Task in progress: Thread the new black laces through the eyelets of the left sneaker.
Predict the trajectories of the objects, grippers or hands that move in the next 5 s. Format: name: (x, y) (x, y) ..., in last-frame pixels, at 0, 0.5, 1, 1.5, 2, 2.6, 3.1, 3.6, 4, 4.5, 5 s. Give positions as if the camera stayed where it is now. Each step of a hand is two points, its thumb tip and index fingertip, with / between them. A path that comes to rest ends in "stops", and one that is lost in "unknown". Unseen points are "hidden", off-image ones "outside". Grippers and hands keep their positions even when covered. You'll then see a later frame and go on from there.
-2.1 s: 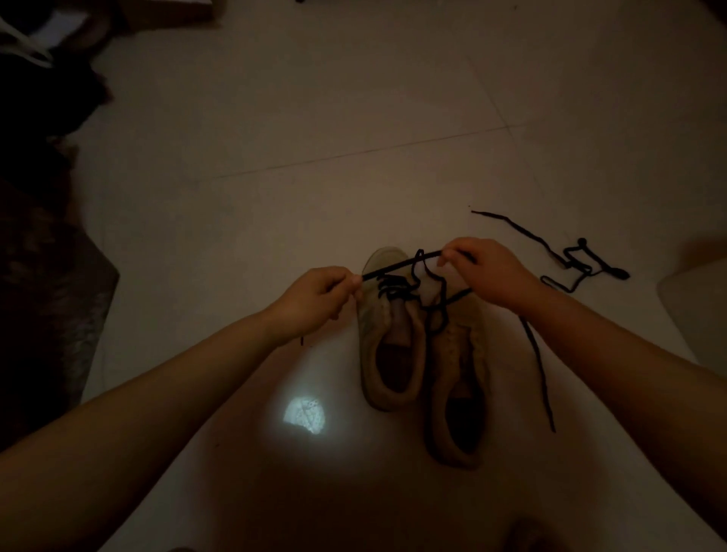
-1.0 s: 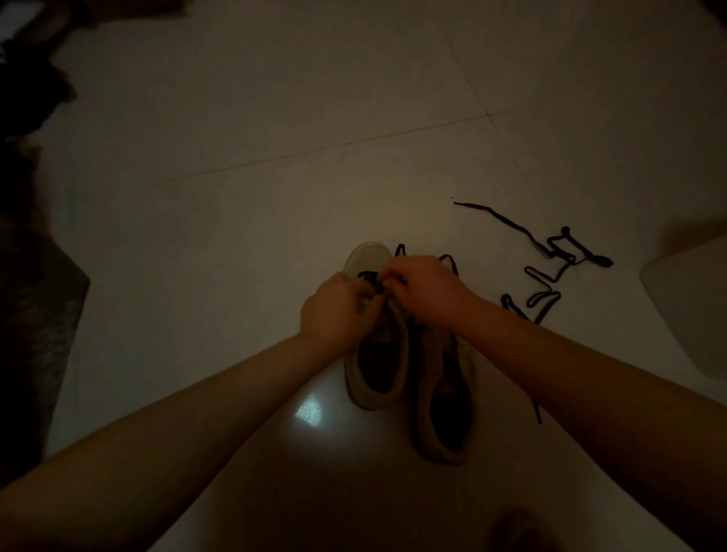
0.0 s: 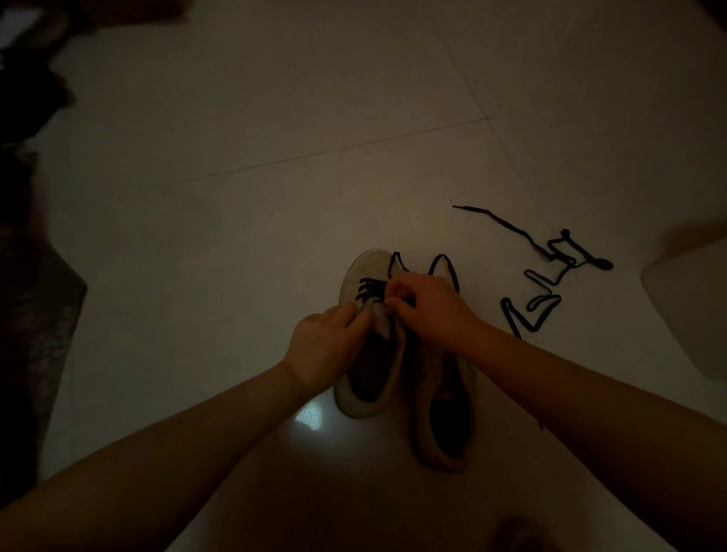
left hand: (365, 326)/(364, 312) (363, 325)/(372, 310) (371, 318)/(370, 317) (363, 299)/(363, 297) (275, 289)/(281, 295) (273, 289)/(268, 291) (351, 292)/(348, 294) (288, 317)/(287, 306) (323, 282)/(329, 292) (340, 298)/(333, 303) (362, 277)/(360, 284)
right hand: (389, 297)/(383, 295) (380, 291)/(374, 289) (387, 297)/(372, 287) (381, 301)/(372, 289) (370, 320)/(368, 290) (376, 322)/(376, 277) (373, 317)/(381, 269) (379, 316)/(392, 266) (383, 310)/(390, 270) (377, 296)/(361, 274) (380, 263)/(378, 260)

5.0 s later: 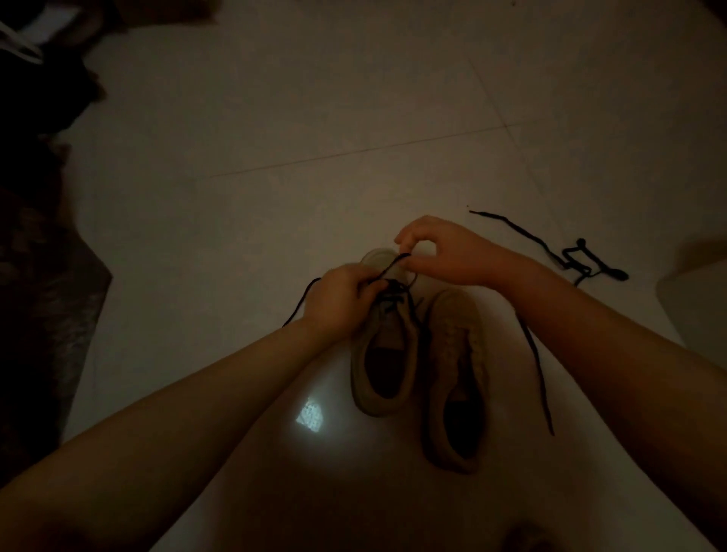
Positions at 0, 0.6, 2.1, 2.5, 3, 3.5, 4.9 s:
left hand: (382, 276)/(379, 283) (357, 244)/(357, 240) (375, 277)/(376, 273) (361, 278)/(359, 275) (373, 288)/(376, 282) (378, 291)/(380, 290) (387, 297)/(384, 290)
right hand: (401, 263)/(399, 260) (383, 230)/(385, 251) (395, 372)/(396, 315) (404, 325)/(401, 308) (411, 318)/(404, 308) (409, 318)/(403, 306) (401, 297)/(405, 298)

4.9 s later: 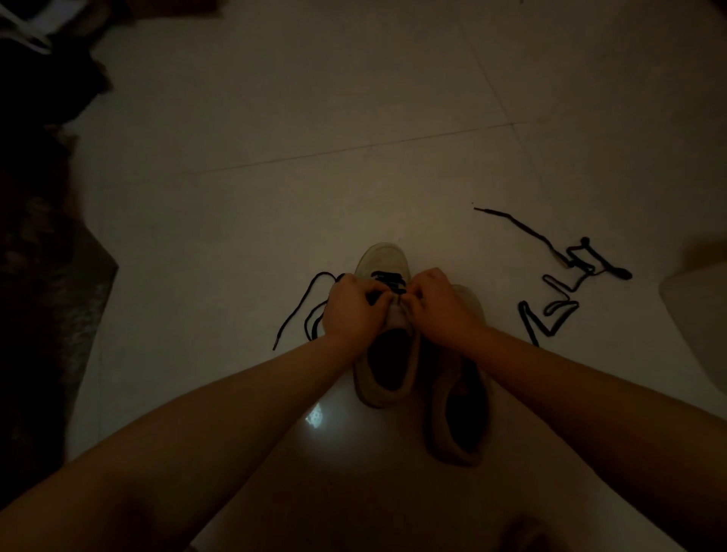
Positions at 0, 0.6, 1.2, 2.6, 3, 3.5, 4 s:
black shoelace: (389, 282) (396, 284) (389, 286) (415, 298) (400, 300) (402, 304) (404, 298)
left hand: (391, 291)/(387, 285) (387, 294)/(388, 286) (382, 313)/(366, 262) (363, 327)/(358, 321) (386, 326)/(358, 335) (391, 257)/(382, 279) (332, 268)/(325, 299)
right hand: (405, 292)/(408, 293) (460, 252)/(456, 249) (531, 215)/(516, 222) (457, 239)/(473, 264) (429, 269)/(442, 291) (383, 283)/(384, 291) (458, 207)/(458, 215)

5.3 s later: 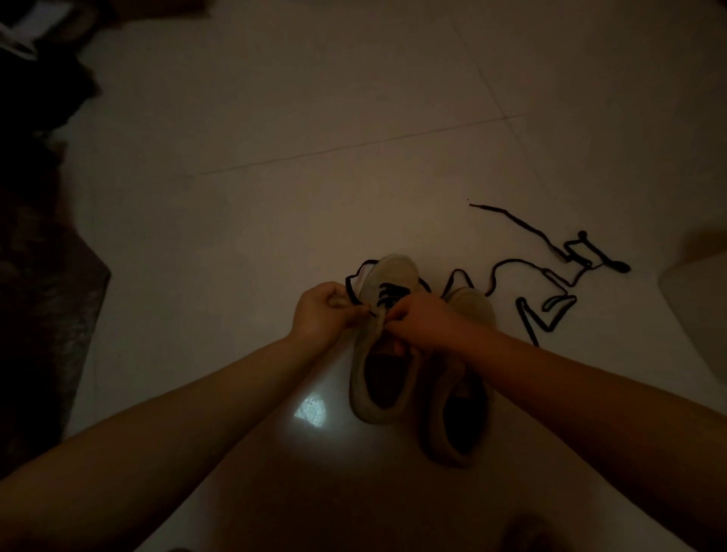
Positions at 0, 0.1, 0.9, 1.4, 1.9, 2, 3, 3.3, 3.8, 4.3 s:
tan sneaker with black lacing: (385, 339) (385, 340) (385, 340) (385, 339) (380, 345) (379, 349) (367, 325) (361, 329) stops
black shoelace: (391, 295) (391, 295) (389, 299) (391, 295) (381, 303) (379, 307) (369, 294) (371, 292) (362, 297) (358, 291)
left hand: (365, 312)/(355, 307) (368, 313)/(358, 307) (383, 307)/(369, 302) (389, 244)/(399, 247) (388, 247)/(399, 238) (386, 237)/(402, 223) (368, 327)/(358, 262) (355, 323)/(339, 262) (341, 315)/(327, 284) (344, 315)/(328, 288)
right hand: (389, 322)/(385, 335) (389, 317)/(387, 330) (399, 304)/(397, 311) (399, 325)/(396, 328) (395, 343)/(398, 343) (395, 346)/(398, 348) (428, 285)/(428, 302) (403, 291)/(403, 302) (397, 281)/(409, 307) (364, 351)/(377, 366)

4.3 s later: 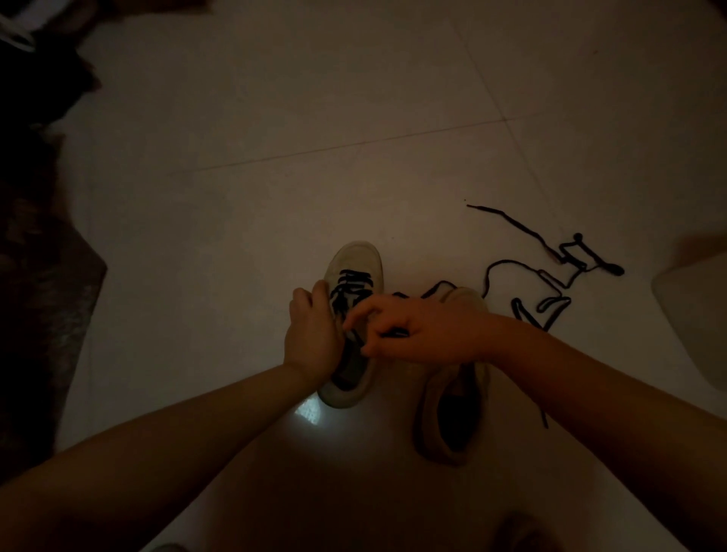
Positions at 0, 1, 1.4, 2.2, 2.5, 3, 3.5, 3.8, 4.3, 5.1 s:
black shoelace: (354, 288) (353, 287) (357, 283) (354, 280) (356, 281) (377, 258) (359, 281) (357, 280) (357, 279) (360, 288)
left hand: (341, 313)/(325, 285) (339, 308)/(322, 286) (341, 255)/(344, 269) (383, 302)/(383, 299) (417, 304)/(407, 313) (380, 251)/(374, 276) (362, 298)/(356, 302) (361, 297)/(363, 296) (366, 293)/(365, 296) (262, 277)/(262, 277)
right hand: (359, 348)/(373, 363) (347, 360)/(365, 373) (381, 235)/(384, 199) (390, 307)/(390, 309) (376, 235)/(353, 251) (380, 290)/(392, 296) (390, 293)/(387, 284) (373, 297)/(386, 293) (369, 298)/(372, 298) (379, 297)/(398, 287)

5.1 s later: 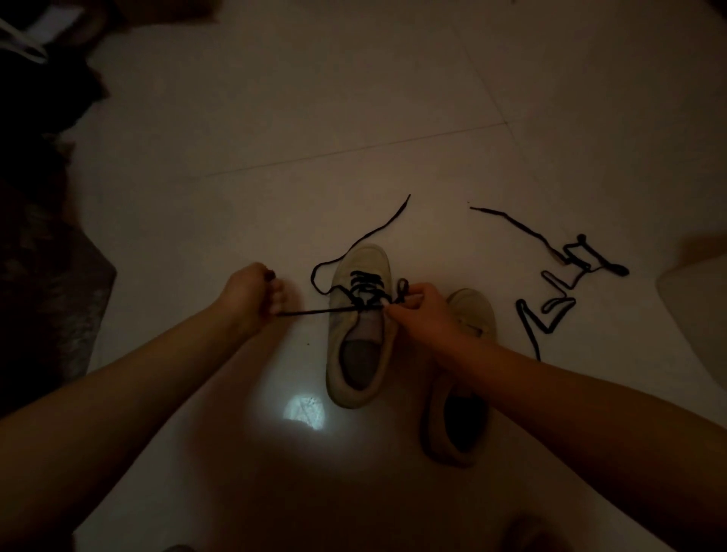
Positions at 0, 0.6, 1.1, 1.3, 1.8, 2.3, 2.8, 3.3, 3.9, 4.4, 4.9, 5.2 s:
left hand: (269, 280)/(269, 280) (274, 263)/(278, 283) (373, 311)/(369, 289) (369, 293)/(367, 288) (345, 362)/(348, 364) (321, 257)/(322, 256) (316, 274)/(308, 293) (249, 323)/(250, 325) (326, 286)/(331, 288) (337, 309)/(336, 299) (342, 310)/(341, 297) (356, 309)/(353, 303)
right hand: (384, 299)/(402, 289) (384, 298)/(407, 275) (382, 303)/(393, 283) (381, 304)/(393, 282) (379, 299)/(394, 281) (373, 309)/(370, 280) (400, 233)/(395, 249) (417, 249)/(410, 257) (361, 309)/(360, 309) (351, 308)/(348, 304) (344, 311)/(346, 303) (354, 310)/(350, 312)

